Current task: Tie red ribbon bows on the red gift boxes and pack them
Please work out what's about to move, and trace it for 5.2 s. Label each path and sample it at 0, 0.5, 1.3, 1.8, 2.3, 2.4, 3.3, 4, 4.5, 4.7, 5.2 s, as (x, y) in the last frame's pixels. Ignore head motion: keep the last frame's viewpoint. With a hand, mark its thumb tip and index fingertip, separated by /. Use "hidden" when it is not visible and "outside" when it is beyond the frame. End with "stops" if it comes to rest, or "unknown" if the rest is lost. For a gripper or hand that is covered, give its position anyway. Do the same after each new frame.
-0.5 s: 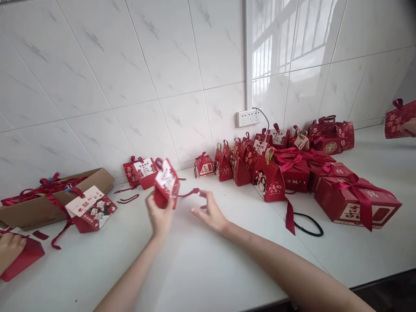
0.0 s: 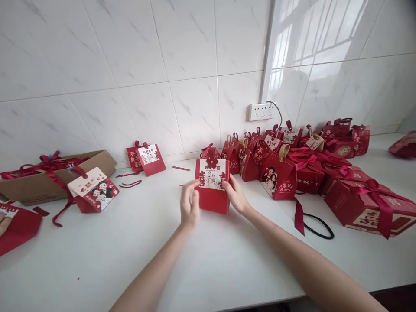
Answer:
red gift box with white wedding card, flower and ribbon loop: (213, 185) (212, 202) (211, 206) (212, 208) (212, 207) (212, 206) (206, 215) (200, 217) (200, 218) (200, 219) (188, 220)
left hand: (197, 191)/(201, 184) (212, 192)/(204, 202) (216, 193)/(214, 197) (217, 196)/(215, 197) (217, 197)/(212, 202) (216, 197)/(214, 198) (213, 195)/(204, 183) (216, 196)/(213, 206) (216, 192)/(216, 201) (216, 194)/(218, 204) (219, 198)/(222, 204)
right hand: (223, 183)/(219, 176) (229, 194)/(225, 184) (237, 182)/(234, 184) (232, 187)/(233, 187) (231, 188)/(232, 185) (231, 186)/(234, 181) (230, 193)/(228, 203) (229, 195)/(223, 194) (221, 197)/(225, 195) (221, 198)/(226, 196) (227, 200)/(229, 198)

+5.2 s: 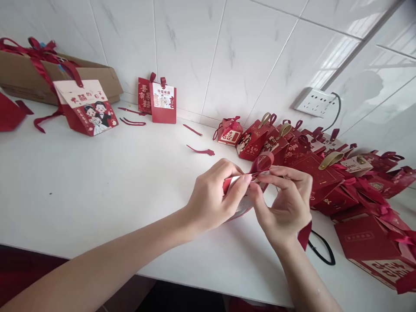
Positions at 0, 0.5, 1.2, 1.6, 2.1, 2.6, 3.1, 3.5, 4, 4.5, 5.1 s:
left hand: (248, 177)/(246, 184) (249, 179)/(252, 181) (248, 181)/(251, 174) (247, 179)/(252, 175) (247, 181)/(253, 177) (249, 179)/(253, 178) (246, 179)/(250, 176) (248, 183)/(252, 183) (251, 184)/(254, 181) (249, 183)/(252, 183) (249, 183)/(252, 184)
right hand: (251, 182)/(258, 181) (255, 179)/(257, 181) (255, 184)/(260, 182) (252, 182)/(255, 183) (255, 184)/(258, 181) (257, 179)/(259, 171) (256, 180)/(256, 174) (255, 180)/(255, 178) (255, 182)/(254, 184) stops

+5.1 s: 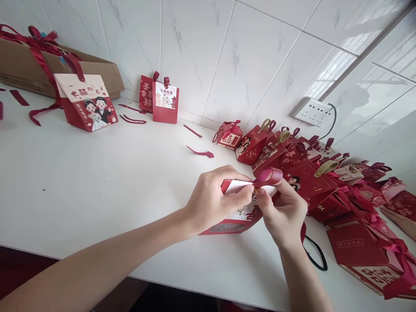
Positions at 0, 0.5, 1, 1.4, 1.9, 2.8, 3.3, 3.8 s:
red gift box with white wedding card, flower and ribbon loop: (239, 207) (237, 207) (237, 207) (237, 207) (235, 208) (235, 213) (236, 212) (236, 216)
left hand: (251, 188)/(253, 188) (251, 188)/(252, 186) (257, 193)/(252, 186) (250, 187)/(251, 188) (250, 186)/(249, 188) (250, 193)/(248, 186) stops

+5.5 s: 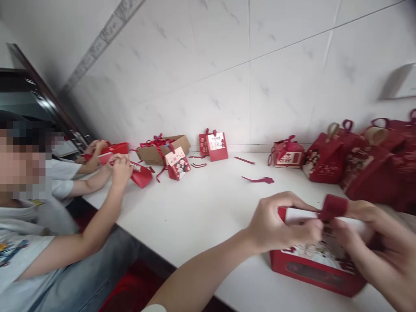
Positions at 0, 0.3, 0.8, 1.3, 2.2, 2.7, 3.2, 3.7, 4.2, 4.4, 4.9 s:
red gift box with white wedding card, flower and ribbon loop: (318, 251) (320, 246) (318, 246) (318, 244) (316, 243) (318, 248) (318, 246) (318, 247) (316, 250) (319, 249) (315, 243)
left hand: (329, 228)/(317, 221) (317, 215)/(309, 218) (318, 217)/(313, 217) (319, 218)/(310, 218) (314, 211)/(301, 219) (323, 216)/(317, 215) (323, 220)/(318, 216) (324, 220)/(318, 215) (323, 217)/(318, 216) (324, 217)/(317, 216) (316, 209)/(310, 217)

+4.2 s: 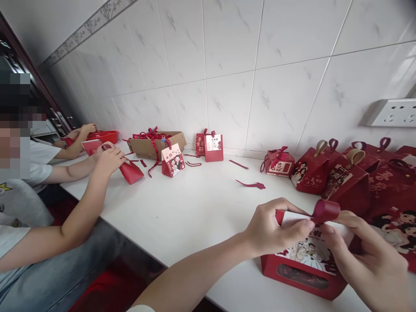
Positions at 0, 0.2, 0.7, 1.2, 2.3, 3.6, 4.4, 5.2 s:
red gift box with white wedding card, flower and ribbon loop: (307, 254) (309, 253) (306, 247) (305, 246) (303, 242) (319, 249) (312, 248) (311, 249)
left hand: (316, 224)/(310, 223) (317, 225)/(309, 223) (310, 217)/(303, 224) (310, 216)/(306, 221) (289, 203)/(288, 185) (322, 223)/(311, 223) (306, 215)/(302, 225) (304, 218)/(304, 220)
right hand: (322, 225)/(324, 228) (322, 224)/(322, 227) (324, 220)/(324, 231) (323, 219)/(322, 226) (331, 214)/(320, 224) (324, 225)/(327, 217) (327, 218)/(328, 227) (326, 219)/(329, 226)

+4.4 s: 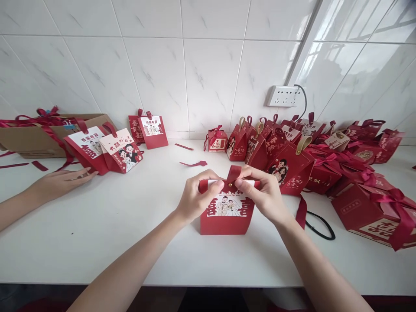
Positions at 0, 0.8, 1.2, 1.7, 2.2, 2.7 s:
red gift box with white wedding card, flower and ribbon loop: (227, 206) (227, 207) (227, 207) (234, 196) (224, 180) (229, 174)
left hand: (223, 181)/(222, 191) (222, 185)/(223, 186) (220, 184)/(221, 185) (228, 192)/(231, 180) (212, 171)/(215, 166) (193, 162)/(216, 164)
right hand: (235, 180)/(236, 186) (235, 181)/(237, 185) (234, 179)/(235, 183) (245, 163)/(247, 166) (243, 165)/(239, 166) (250, 162)/(247, 160)

